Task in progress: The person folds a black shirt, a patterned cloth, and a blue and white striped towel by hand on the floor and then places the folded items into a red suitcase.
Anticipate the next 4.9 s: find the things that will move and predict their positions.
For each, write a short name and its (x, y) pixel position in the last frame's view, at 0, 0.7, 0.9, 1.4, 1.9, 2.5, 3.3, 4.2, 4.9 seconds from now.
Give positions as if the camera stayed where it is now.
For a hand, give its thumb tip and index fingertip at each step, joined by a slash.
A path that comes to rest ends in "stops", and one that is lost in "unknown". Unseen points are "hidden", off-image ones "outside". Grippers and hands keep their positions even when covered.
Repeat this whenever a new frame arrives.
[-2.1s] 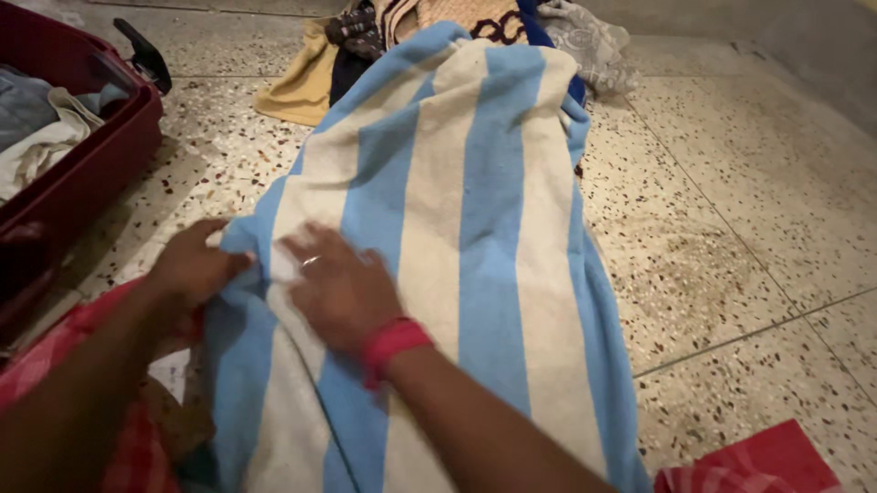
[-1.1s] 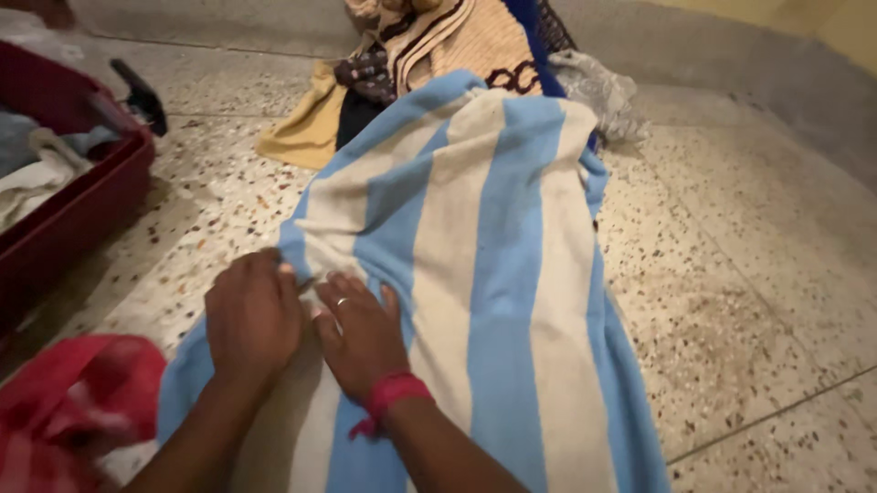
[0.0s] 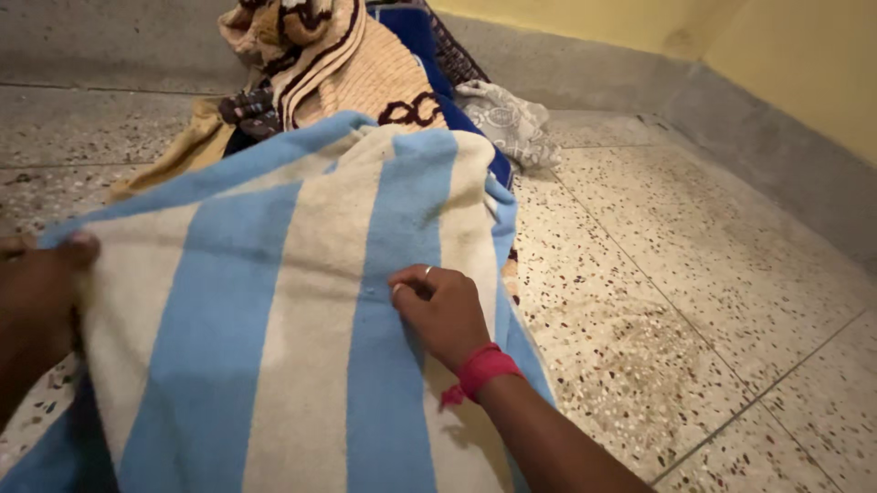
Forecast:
blue and white striped towel: (315, 336) (344, 362) (322, 373) (396, 381) (412, 361) (365, 453) outside outside outside
left hand: (88, 239)/(69, 256) (215, 439)/(129, 398) (158, 446)/(63, 426) (495, 473)/(452, 406) (494, 466)/(449, 405) outside/(241, 471) outside outside outside
right hand: (401, 292)/(395, 285) (456, 436)/(474, 384) (476, 446)/(495, 390) (578, 414)/(568, 392) (579, 408)/(578, 417) outside/(615, 446) outside outside outside

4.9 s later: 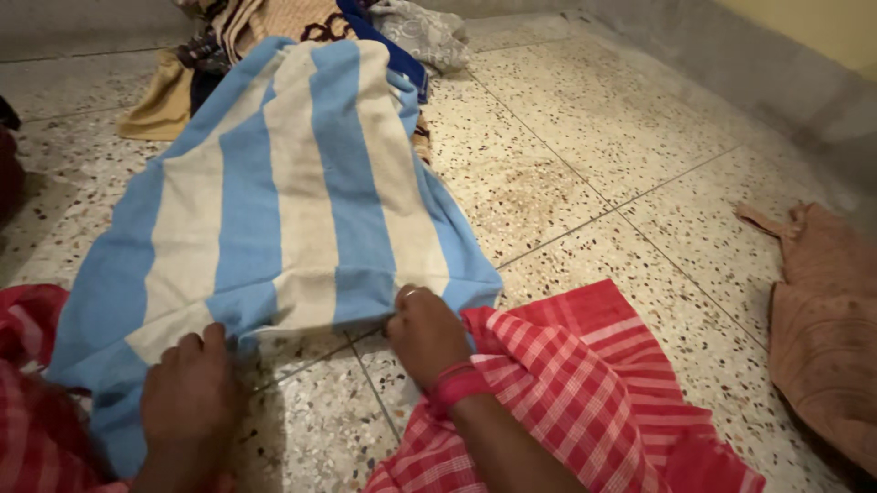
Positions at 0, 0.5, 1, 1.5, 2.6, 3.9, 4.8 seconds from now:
blue and white striped towel: (295, 219) (289, 202) (294, 204) (293, 216) (337, 221) (338, 259) (354, 248)
left hand: (233, 375)/(221, 348) (58, 337)/(52, 343) (25, 344)/(22, 342) (272, 350)/(271, 321) (319, 345)/(310, 339) (272, 365)/(275, 345) (292, 367)/(281, 348)
right hand: (399, 317)/(401, 311) (399, 322)/(397, 296) (514, 265)/(509, 249) (354, 340)/(350, 288) (340, 350)/(342, 316) (370, 353)/(364, 345) (307, 394)/(295, 334)

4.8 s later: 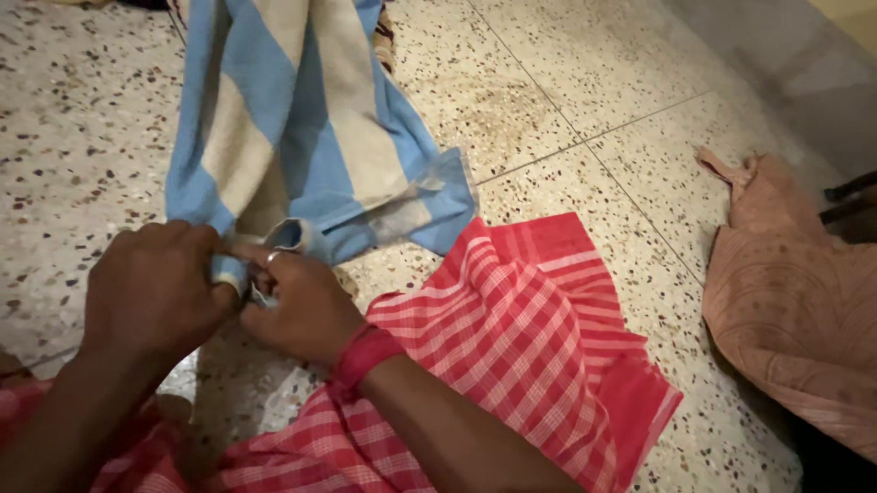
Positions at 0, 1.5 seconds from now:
blue and white striped towel: (302, 151) (264, 151)
left hand: (226, 282)/(212, 260) (195, 177)/(197, 127)
right hand: (245, 312)/(229, 245) (205, 159)/(171, 105)

